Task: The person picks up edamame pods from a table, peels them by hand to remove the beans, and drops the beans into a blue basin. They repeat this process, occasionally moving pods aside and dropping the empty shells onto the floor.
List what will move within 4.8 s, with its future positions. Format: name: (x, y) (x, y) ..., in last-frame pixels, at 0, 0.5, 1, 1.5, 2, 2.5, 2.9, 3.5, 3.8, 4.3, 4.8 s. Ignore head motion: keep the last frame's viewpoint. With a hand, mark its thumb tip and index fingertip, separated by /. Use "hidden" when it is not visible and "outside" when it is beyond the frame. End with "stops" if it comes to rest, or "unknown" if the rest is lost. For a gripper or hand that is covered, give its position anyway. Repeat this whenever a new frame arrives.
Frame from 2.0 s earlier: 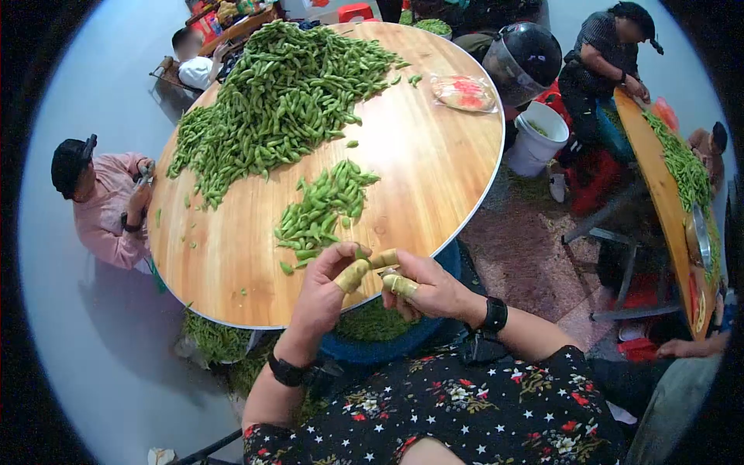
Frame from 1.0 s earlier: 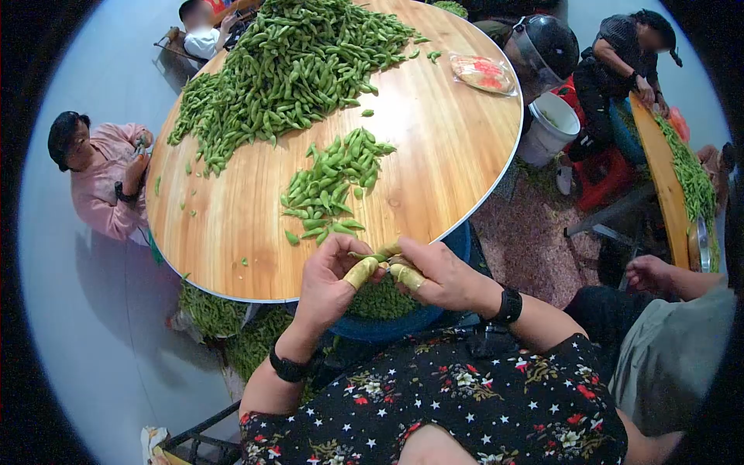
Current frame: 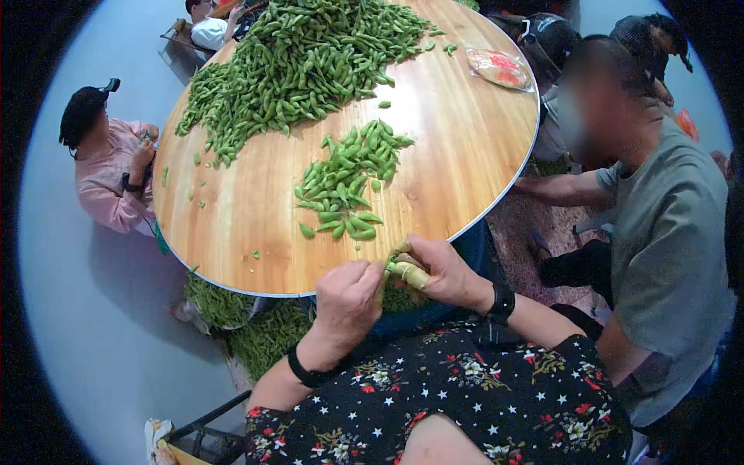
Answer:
small wooden-handled knife: (408, 263) (416, 284) (432, 268) (434, 242) (436, 252) (450, 282) (448, 291) (442, 285) (439, 251) (429, 262) (441, 258)
green edamame pod: (389, 267) (352, 319) hidden hidden hidden hidden hidden hidden hidden hidden hidden
green edamame pod: hidden hidden hidden (381, 175) (419, 228) (424, 258) (423, 251) (412, 249) (410, 248) (414, 260) (409, 259)
left hand: (378, 279)/(381, 267) (352, 323)/(339, 317) (377, 131)/(371, 122) (386, 177)/(383, 170) (404, 246)/(411, 221) (411, 267)/(420, 242) (414, 271)/(418, 251) (404, 259)/(401, 252) (397, 250)/(398, 247) (406, 264)/(404, 264) (403, 270)/(408, 254)
right hand: (396, 269)/(393, 262) (414, 291)/(416, 279) (429, 274)/(424, 274) (427, 240)/(407, 231) (432, 242)/(417, 238) (438, 260)/(424, 266) (430, 254)/(419, 260) (421, 252)/(412, 261) (419, 255)/(423, 239) (425, 270)/(429, 261) (423, 271)/(433, 260)

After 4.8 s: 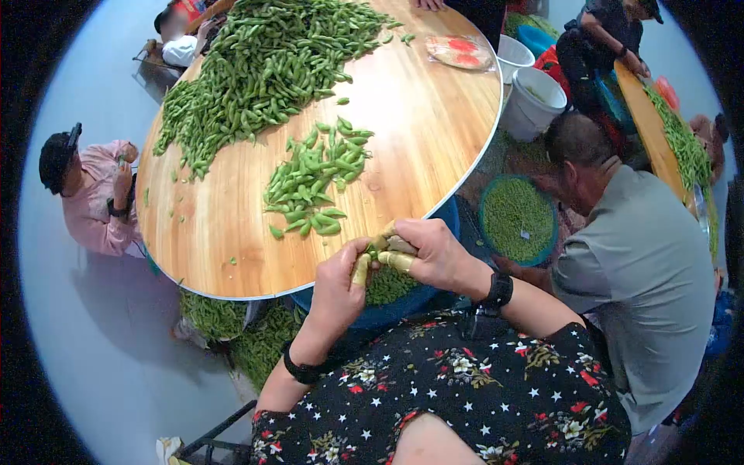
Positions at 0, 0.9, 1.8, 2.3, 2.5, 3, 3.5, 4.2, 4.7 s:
small wooden-handled knife: (402, 245) (392, 259) (392, 255) (394, 253) (392, 254) (406, 264) (382, 244) (389, 256) (383, 269)
left hand: (368, 261)/(372, 245) (293, 194)/(298, 175) (354, 252)/(354, 242) (359, 264)/(359, 251) (358, 268)/(357, 252) (352, 274)/(359, 259) (351, 267)/(352, 242) (361, 279)/(361, 264) (298, 292)/(286, 268)
right hand: (385, 260)/(396, 248) (387, 265)/(387, 255) (388, 264)/(388, 265) (393, 264)/(388, 253) (391, 266)/(388, 253) (373, 257)/(373, 270) (364, 246)/(359, 248) (375, 265)/(371, 256) (386, 276)/(379, 265)

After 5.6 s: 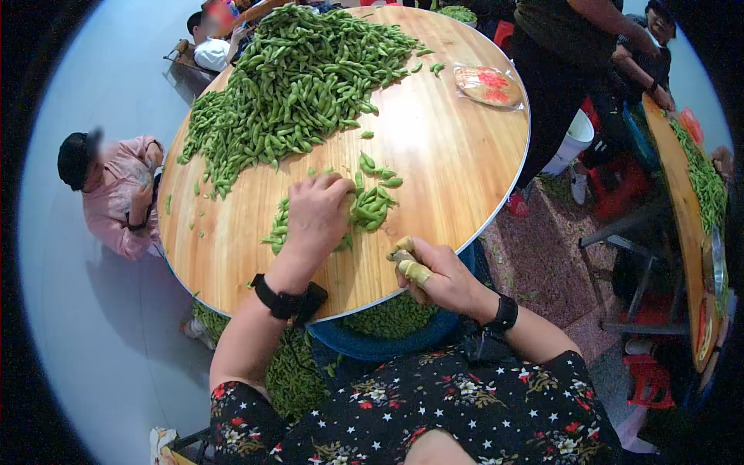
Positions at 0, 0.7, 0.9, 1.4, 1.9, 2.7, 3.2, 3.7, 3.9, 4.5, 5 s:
small wooden-handled knife: (407, 265) (392, 281) (390, 287) (402, 313) (388, 317) (401, 264) (403, 285) (393, 308) (390, 297) (407, 260) (397, 286)
green edamame pod: hidden (368, 256) (369, 266) (366, 283) (357, 283) (370, 283) (382, 278) hidden hidden hidden hidden
green edamame pod: hidden hidden hidden hidden hidden hidden hidden hidden hidden (378, 253) (346, 248)
left hand: (349, 197)/(350, 188) (355, 267)/(363, 241) (350, 281)/(361, 259) (360, 297)/(354, 277) (348, 291)/(352, 282) (360, 298)/(362, 286) (369, 300)/(370, 292) (316, 333)/(314, 321) (344, 262)/(341, 250) (367, 258)/(371, 243) (353, 259)/(357, 251)
right hand: (402, 262)/(393, 258) (381, 272)/(366, 257) (378, 281)/(367, 271) (375, 283)/(366, 287) (366, 293)/(363, 294) (384, 275)/(389, 266) (378, 290)/(387, 290) (394, 315)/(395, 305) (389, 307)/(389, 295) (392, 258)/(390, 236) (382, 265)/(369, 264)

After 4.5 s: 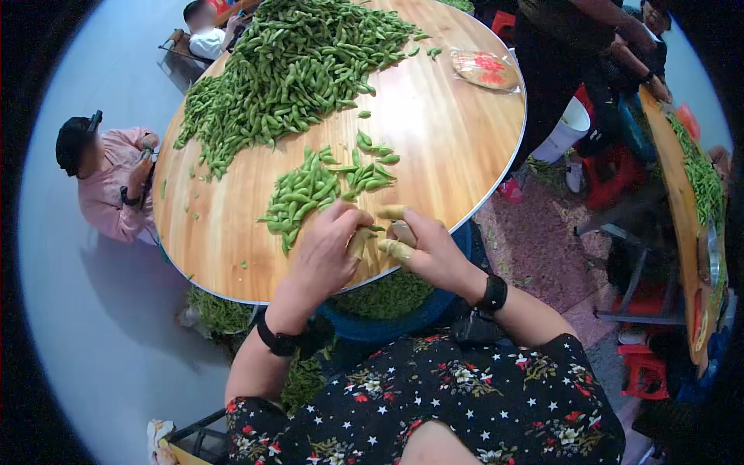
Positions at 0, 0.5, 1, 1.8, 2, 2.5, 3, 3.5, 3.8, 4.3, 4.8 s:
small wooden-handled knife: (403, 235) (394, 262) (392, 266) (410, 292) (408, 294) (397, 260) (393, 270) (423, 289) (434, 298) (467, 297) (448, 292)
green edamame pod: (373, 228) (341, 222) (366, 234) (376, 254) (373, 256) (383, 278) (365, 290) hidden hidden hidden hidden
left hand: (362, 233)/(367, 217) (348, 233)/(352, 226) (355, 251)/(364, 220) (369, 270)/(371, 254) (362, 270)/(362, 258) (376, 294)/(380, 279) (359, 291)/(364, 286) (307, 336)/(306, 333) (333, 306)/(332, 292) (362, 258)/(363, 246) (375, 299)/(381, 295)
right hand: (388, 232)/(386, 209) (377, 239)/(365, 240) (376, 246)/(370, 249) (384, 255)/(375, 263) (381, 263)/(375, 271) (389, 269)/(386, 255) (373, 292)/(372, 274) (414, 298)/(408, 291) (422, 306)/(417, 303) (455, 304)/(448, 298) (430, 298)/(422, 299)

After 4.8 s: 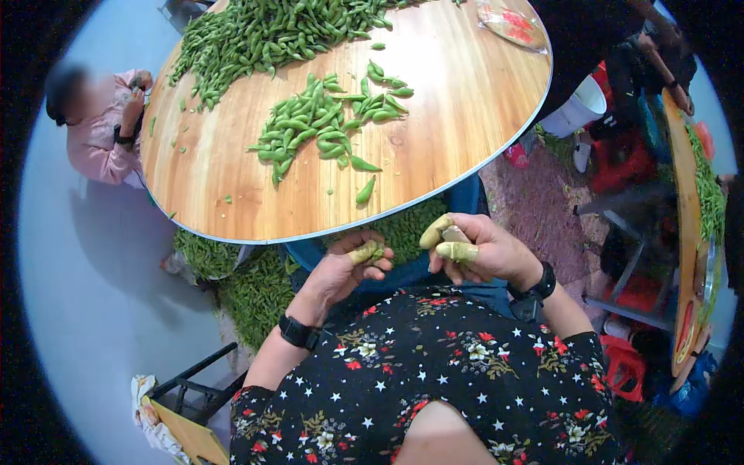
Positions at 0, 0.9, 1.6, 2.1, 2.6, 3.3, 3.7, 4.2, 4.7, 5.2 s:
small wooden-handled knife: (459, 242) (418, 193) (411, 203) (408, 197) (390, 210) (430, 242) (398, 209) hidden hidden hidden
green edamame pod: (365, 192) (365, 192) (383, 189) (384, 189) (374, 207) (381, 241) (377, 204) (375, 209) hidden hidden
left hand: (372, 245)/(378, 241) (322, 252)/(319, 234) (376, 192)/(376, 180) (369, 202)/(371, 187) (355, 217)/(358, 207) (351, 248)/(367, 235) (357, 217)/(363, 196) (362, 221)/(364, 214) (282, 232)/(271, 218) (312, 122)/(319, 106)
right hand: (439, 247)/(428, 247) (400, 177)/(394, 194) (398, 204)/(384, 198) (402, 207)/(399, 191) (396, 215)/(391, 197) (386, 232)/(378, 244) (378, 220)/(382, 207) (390, 213)/(390, 201) (389, 226)/(395, 217) (352, 142)/(354, 131)

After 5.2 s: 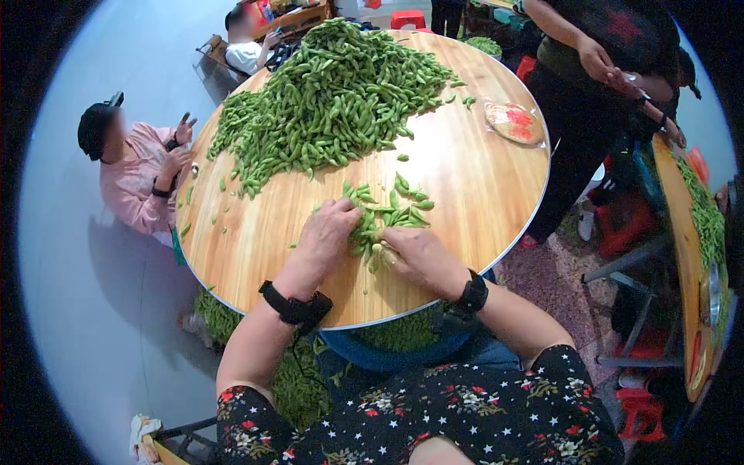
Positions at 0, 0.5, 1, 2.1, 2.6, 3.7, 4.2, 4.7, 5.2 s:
small wooden-handled knife: hidden (413, 252) (412, 282) (421, 305) (429, 299) (420, 293) (422, 300) (421, 303) (436, 320)
green edamame pod: hidden (378, 211) (388, 276) (402, 305) (414, 301) hidden hidden hidden hidden
green edamame pod: hidden hidden hidden hidden hidden (366, 248) (395, 277) (401, 280) (405, 287)
left hand: (350, 231)/(357, 217) (361, 233)/(364, 217) (383, 284)/(379, 274) (395, 318)/(397, 303) (402, 322)/(405, 302) (367, 259)/(368, 250) (385, 290)/(388, 272) (389, 296)/(396, 269) (399, 301)/(399, 280)
right hand: (386, 253)/(387, 242) (407, 249)/(394, 247) (407, 290)/(401, 276) (406, 311)/(404, 311) (415, 307)/(413, 297) (409, 279)/(391, 272) (416, 286)/(401, 284) (412, 292)/(399, 286) (415, 288)/(403, 293)

